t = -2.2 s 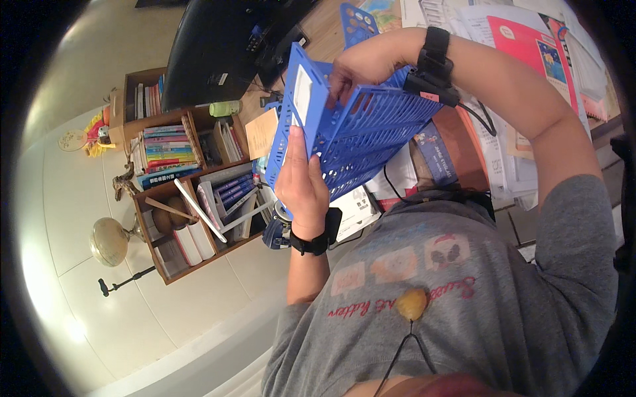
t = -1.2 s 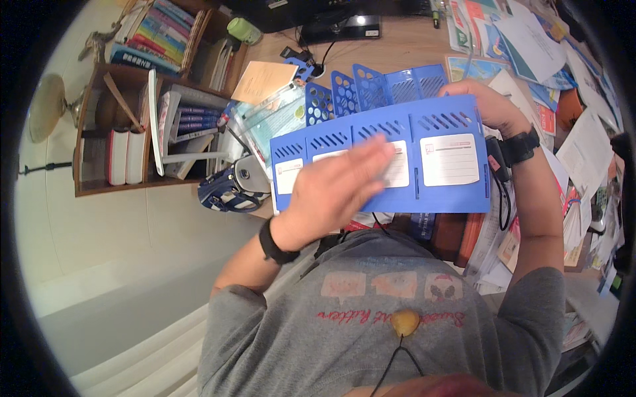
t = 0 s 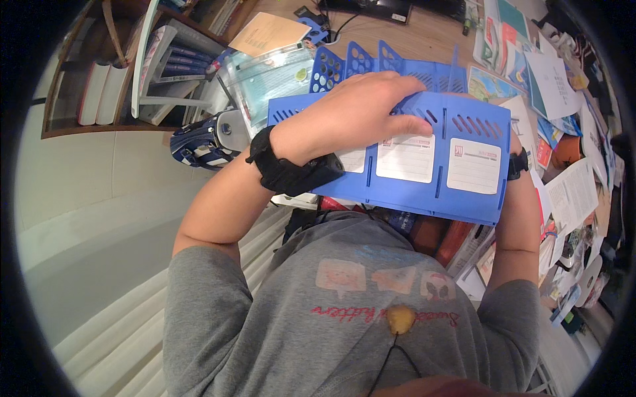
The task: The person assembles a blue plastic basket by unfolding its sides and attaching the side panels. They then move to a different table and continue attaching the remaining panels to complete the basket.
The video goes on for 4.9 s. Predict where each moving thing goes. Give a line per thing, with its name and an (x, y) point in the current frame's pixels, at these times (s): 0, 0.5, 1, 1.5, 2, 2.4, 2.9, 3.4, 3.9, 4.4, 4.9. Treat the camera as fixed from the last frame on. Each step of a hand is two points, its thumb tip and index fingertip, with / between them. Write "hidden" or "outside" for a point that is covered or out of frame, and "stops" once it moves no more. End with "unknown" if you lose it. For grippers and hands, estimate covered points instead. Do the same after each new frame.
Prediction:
blue plastic file basket: (393, 139) (391, 138) (392, 147) (393, 152) (392, 150) (391, 150) (390, 149) (390, 151) (390, 149) (389, 145) (389, 144)
blue perforated divider panel: (455, 69) (458, 72) (456, 70) (455, 69) (454, 67) (454, 72) (453, 69) (453, 65) (444, 63) (434, 61) (423, 59)
left hand: (423, 130)/(420, 92) (420, 129)/(421, 90) (431, 129)/(421, 98) (428, 136)/(431, 103) (428, 128)/(429, 92) (426, 132)/(435, 88) (427, 126)/(437, 80) (429, 130)/(439, 83) (428, 129)/(437, 85) (427, 120)/(421, 92) (431, 127)/(427, 116)
right hand: (468, 107)/(445, 98) (469, 114)/(447, 100) (473, 120)/(453, 103) (462, 114)/(443, 96) (463, 130)/(445, 113) (474, 126)/(455, 111) (471, 125)/(454, 115) (473, 127)/(458, 122) (451, 114)/(438, 115) (454, 113)/(443, 120) (460, 113)/(450, 124)

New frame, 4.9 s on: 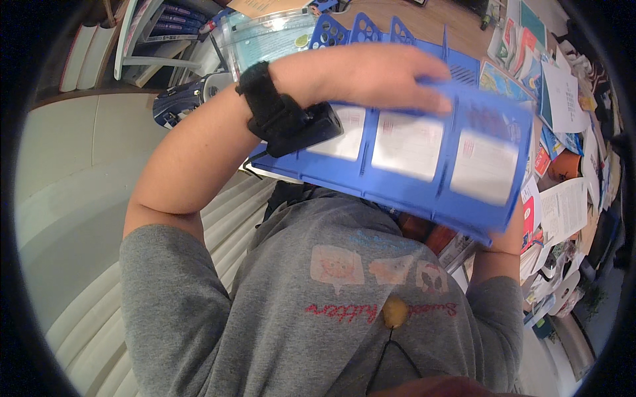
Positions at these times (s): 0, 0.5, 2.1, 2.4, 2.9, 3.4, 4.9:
blue plastic file basket: (396, 127) (401, 123) (408, 116) (397, 129) (384, 127) (419, 34) (417, 16)
blue perforated divider panel: (445, 45) hidden hidden (475, 90) (474, 101) (523, 67) (491, 61)
left hand: (448, 119)/(441, 105) (444, 101)/(451, 77) (278, 72)/(306, 66) (276, 115)/(304, 88) (261, 167)/(271, 129) (327, 90)/(326, 80) (342, 64)/(342, 56)
right hand: (476, 108)/(462, 117) (483, 114)/(469, 105) (511, 123)/(494, 121) (475, 128)/(457, 129) (450, 135)/(455, 107) (476, 73)/(494, 42) (472, 72)/(474, 82)

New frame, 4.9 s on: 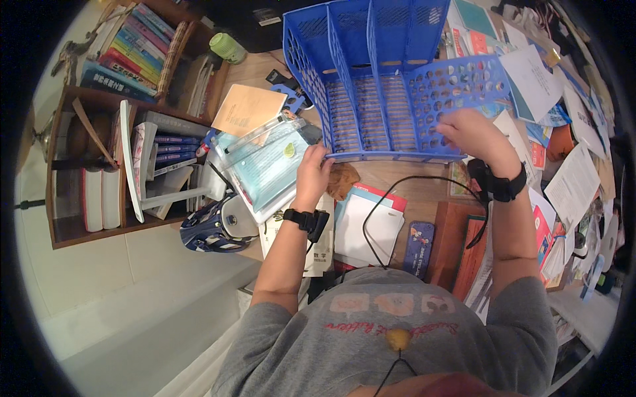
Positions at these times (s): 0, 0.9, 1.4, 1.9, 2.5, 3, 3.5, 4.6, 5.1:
blue plastic file basket: (376, 84) (373, 85) (372, 84) (375, 82) (380, 83) (374, 86) (381, 101) (382, 101) (379, 94)
left hand: (331, 161)/(327, 153) (334, 167)/(331, 160) (332, 169)/(332, 162) (330, 172)/(333, 161) (331, 169)/(332, 161) (332, 167)/(332, 159) (361, 170)/(368, 147) (410, 183)/(406, 180) (399, 158)/(399, 139)
right hand: (442, 122)/(448, 128) (406, 85)/(407, 86) (401, 74)/(410, 82) (408, 79)/(411, 80) (409, 83)/(415, 87) (449, 91)/(447, 92) (460, 186)/(450, 169) (434, 157)/(434, 150) (432, 150)/(430, 143)

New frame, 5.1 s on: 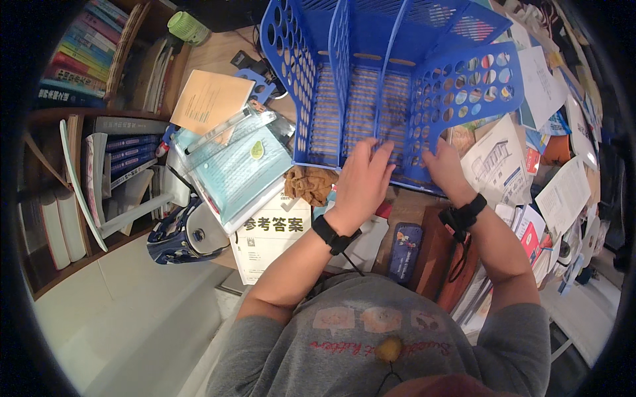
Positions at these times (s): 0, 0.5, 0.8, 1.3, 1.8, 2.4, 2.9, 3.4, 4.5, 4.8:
blue plastic file basket: (368, 84) (377, 77) (380, 78) (376, 98) (374, 99) (371, 102) (372, 104) (368, 105) (368, 96) (374, 79)
blue perforated divider panel: (459, 97) (463, 88) (459, 90) (457, 97) (457, 97) (449, 92) (449, 94) (446, 97) (453, 95) (457, 92)
left hand: (389, 166)/(392, 144) (371, 166)/(384, 139) (373, 164)/(384, 140) (377, 185)/(383, 179) (356, 187)/(368, 184) (380, 185)/(381, 170) (371, 178)/(374, 157) (364, 203)/(368, 195) (373, 163)/(380, 151) (371, 157)/(371, 154)
right hand: (424, 151)/(421, 141) (427, 137)/(429, 135) (424, 135)/(426, 133) (425, 135)/(424, 130) (424, 135)/(428, 134) (420, 128)/(422, 129) (418, 128)/(421, 129) (423, 129)/(426, 129) (422, 132)/(423, 131) (422, 136)/(423, 131)

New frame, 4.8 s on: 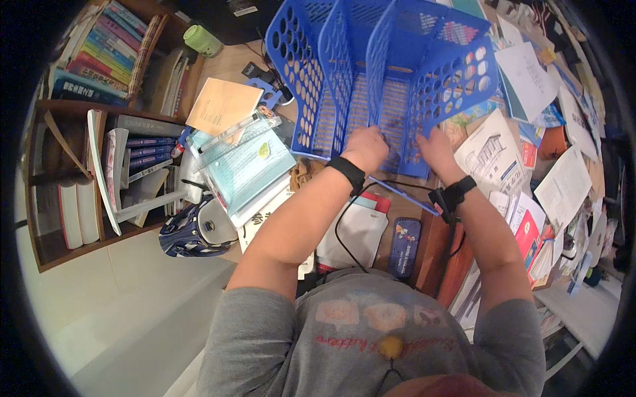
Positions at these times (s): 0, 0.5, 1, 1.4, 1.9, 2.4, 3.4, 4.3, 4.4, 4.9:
blue plastic file basket: (370, 84) (375, 80) (374, 83) (374, 86) (379, 85) (379, 84) (382, 85) (386, 97) stops
blue perforated divider panel: (447, 91) (451, 93) (450, 96) (446, 110) (448, 136) (445, 140) (482, 151) (539, 83) (537, 82) (555, 118)
left hand: (369, 156)/(369, 153) (387, 149)/(387, 147) (392, 136)/(391, 126) (395, 130)/(391, 123) (390, 142)/(397, 125) (394, 135)/(394, 125) (397, 128)/(399, 121) (424, 52)/(436, 32) (406, 67)/(419, 42) (223, 123)/(246, 52)
right hand: (417, 135)/(418, 131) (417, 137)/(419, 127) (423, 122)/(422, 119) (427, 137)/(428, 123) (421, 160)/(421, 148) (419, 162)/(421, 149) (443, 190)/(445, 171) (504, 102)/(501, 78) (504, 105)/(501, 81) (527, 136)/(522, 106)

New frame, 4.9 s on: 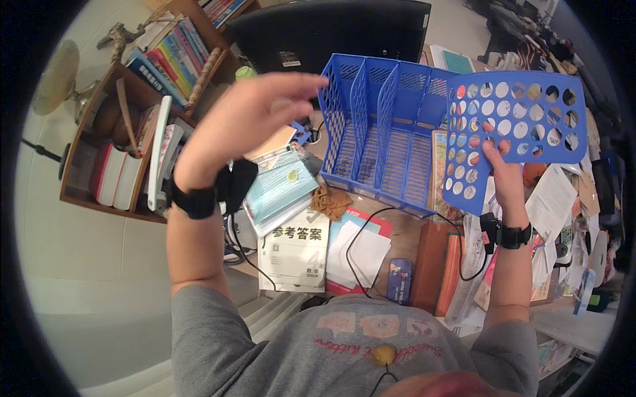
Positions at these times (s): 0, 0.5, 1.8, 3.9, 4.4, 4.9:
blue perforated divider panel: (505, 124) (466, 118) (499, 136) stops
left hand: (309, 108)/(324, 80) outside (389, 78)/(382, 83) (389, 74)/(381, 78) stops
right hand: (486, 142)/(483, 125) (472, 158)/(473, 154) (401, 70)/(396, 63) (402, 69)/(395, 67) (401, 71)/(397, 70) (401, 74)/(398, 73)

